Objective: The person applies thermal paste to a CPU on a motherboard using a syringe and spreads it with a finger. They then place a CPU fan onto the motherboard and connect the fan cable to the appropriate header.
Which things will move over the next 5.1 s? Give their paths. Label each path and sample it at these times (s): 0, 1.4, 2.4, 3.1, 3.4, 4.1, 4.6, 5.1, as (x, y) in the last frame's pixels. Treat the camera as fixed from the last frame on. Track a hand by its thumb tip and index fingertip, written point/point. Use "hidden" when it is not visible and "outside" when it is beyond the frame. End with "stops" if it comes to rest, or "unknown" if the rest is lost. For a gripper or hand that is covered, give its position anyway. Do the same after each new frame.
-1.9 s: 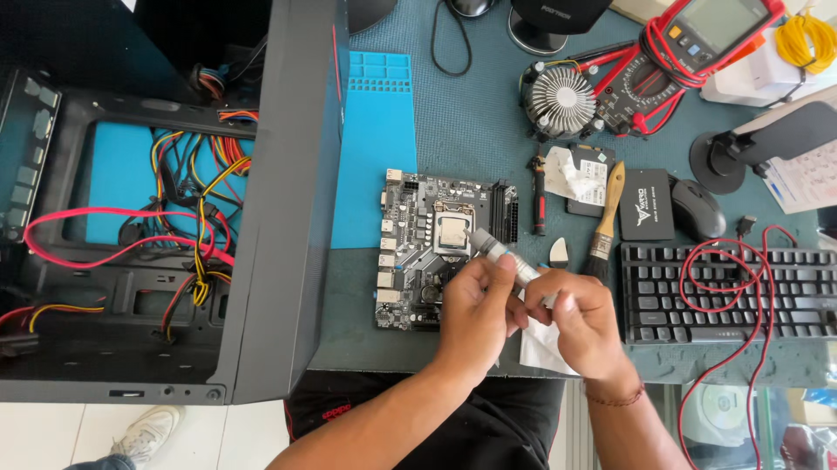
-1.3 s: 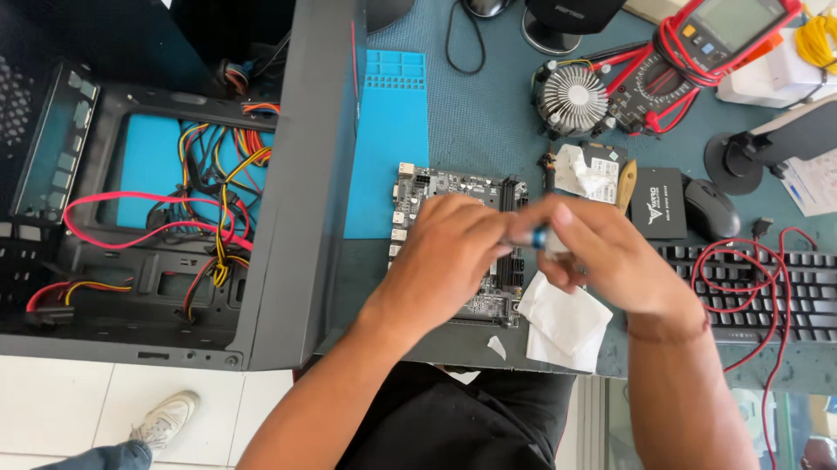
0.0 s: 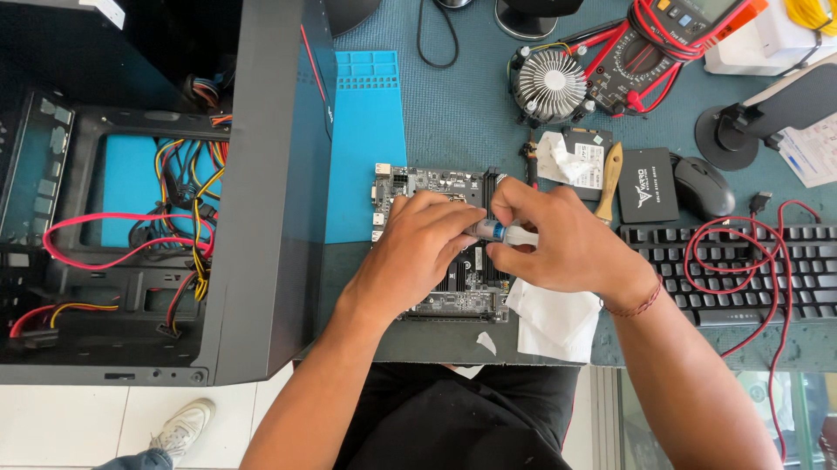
gray thermal paste syringe: (492, 231) (488, 250) (486, 247) stops
left hand: (473, 237)/(482, 220) (482, 262)/(490, 241) (480, 263)/(487, 241) stops
right hand: (495, 250)/(507, 226) (521, 268)/(533, 265) (511, 268)/(528, 265) stops

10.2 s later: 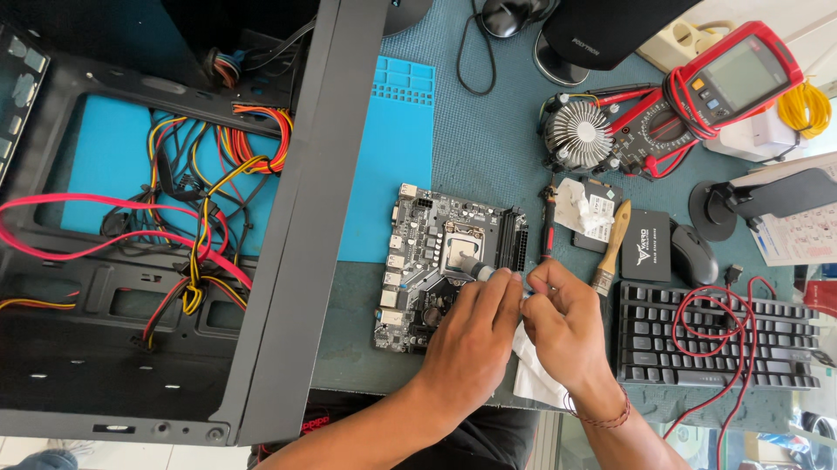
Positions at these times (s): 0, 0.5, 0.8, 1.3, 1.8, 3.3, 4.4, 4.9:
left hand: (507, 304)/(517, 277) (509, 304)/(517, 277) (508, 301)/(517, 276) (508, 305)/(517, 276) (505, 310)/(517, 283) (503, 304)/(512, 278) (515, 338)/(505, 301) (513, 333)/(498, 292)
right hand: (532, 306)/(548, 307) (532, 306)/(549, 307) (533, 306)/(549, 306) (534, 307)/(549, 304) (532, 314)/(551, 311) (527, 304)/(546, 303) (536, 298)/(526, 282) (535, 295)/(525, 281)

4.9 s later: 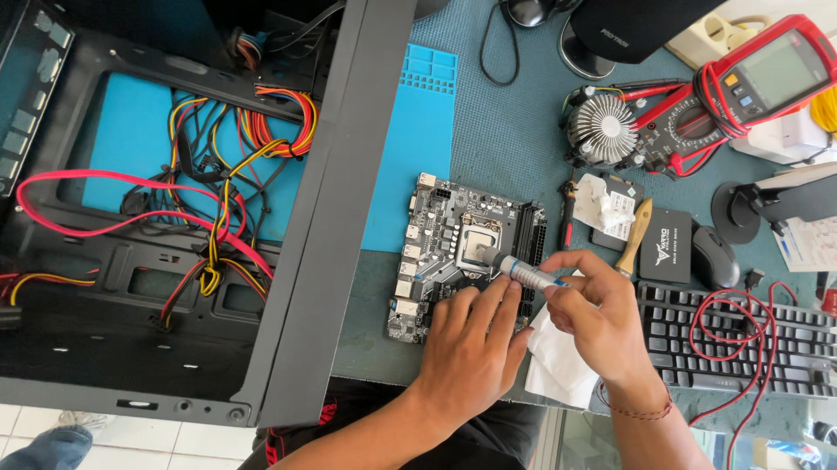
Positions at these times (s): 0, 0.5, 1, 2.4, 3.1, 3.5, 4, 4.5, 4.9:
gray thermal paste syringe: (530, 275) (531, 273) (530, 270) (550, 245) (536, 249) (536, 252) (535, 253) (537, 262) (563, 267)
left hand: (529, 328)/(515, 286) (528, 327)/(514, 283) (528, 328)/(513, 282) (524, 326)/(507, 289) (525, 329)/(509, 292) (526, 330)/(510, 293) (525, 329)/(511, 291) (530, 334)/(518, 294) (533, 334)/(529, 307)
right hand: (552, 290)/(542, 276) (554, 281)/(541, 272) (553, 274)/(543, 273) (585, 239)/(568, 248) (561, 239)/(550, 250) (564, 243)/(551, 251) (564, 245)/(548, 251) (568, 258)/(550, 261) (605, 273)/(582, 261)

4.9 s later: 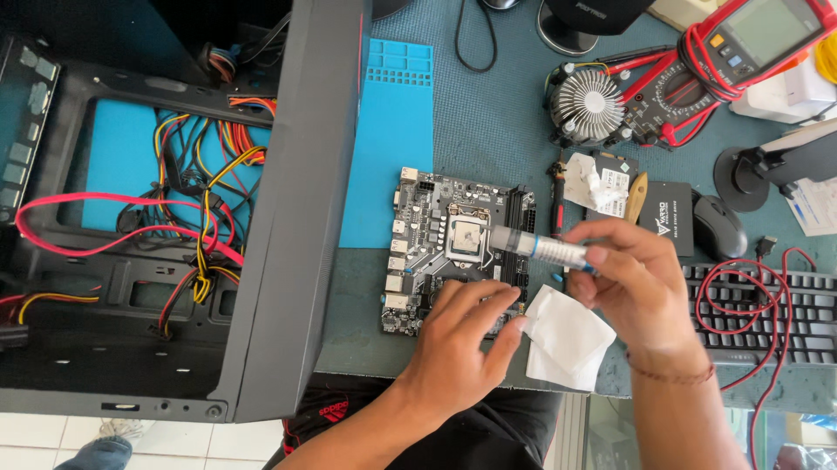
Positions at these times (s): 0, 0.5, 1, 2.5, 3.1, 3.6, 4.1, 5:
gray thermal paste syringe: (549, 249) (537, 298) (527, 307) (543, 276) (526, 367) (524, 361) (524, 359) (579, 264)
left hand: (520, 318)/(515, 292) (533, 317)/(539, 308) (532, 306)/(528, 310) (522, 274)/(540, 260) (539, 377)/(546, 369) (509, 357)/(528, 347) (504, 356)/(528, 343) (533, 358)/(522, 367)
right hand: (591, 252)/(568, 242) (574, 327)/(575, 315) (546, 339)/(555, 318) (566, 274)/(562, 261) (524, 387)/(552, 402) (522, 384)/(540, 378) (520, 384)/(549, 393) (570, 279)/(582, 277)

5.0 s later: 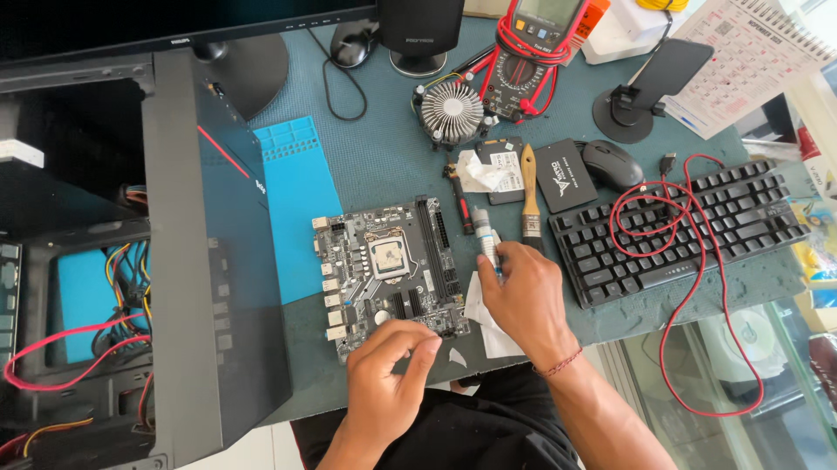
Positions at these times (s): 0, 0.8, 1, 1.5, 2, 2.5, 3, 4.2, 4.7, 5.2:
gray thermal paste syringe: (488, 244) (461, 251) (440, 284) (441, 274) (427, 273) (425, 273) (422, 271) stops
left hand: (431, 339)/(436, 350) (423, 320)/(423, 302) (433, 286)/(440, 267) (432, 271)/(447, 267) (430, 292)/(406, 253) (425, 290)/(411, 252) (423, 288)/(409, 250) stops
right hand: (484, 260)/(497, 254) (471, 276)/(474, 260) (450, 298)/(447, 279) (455, 285)/(472, 288) (459, 287)/(465, 286) (452, 290)/(458, 296) (448, 286)/(455, 295) (443, 287)/(451, 293) (443, 287)/(449, 293) (448, 285)/(461, 291)

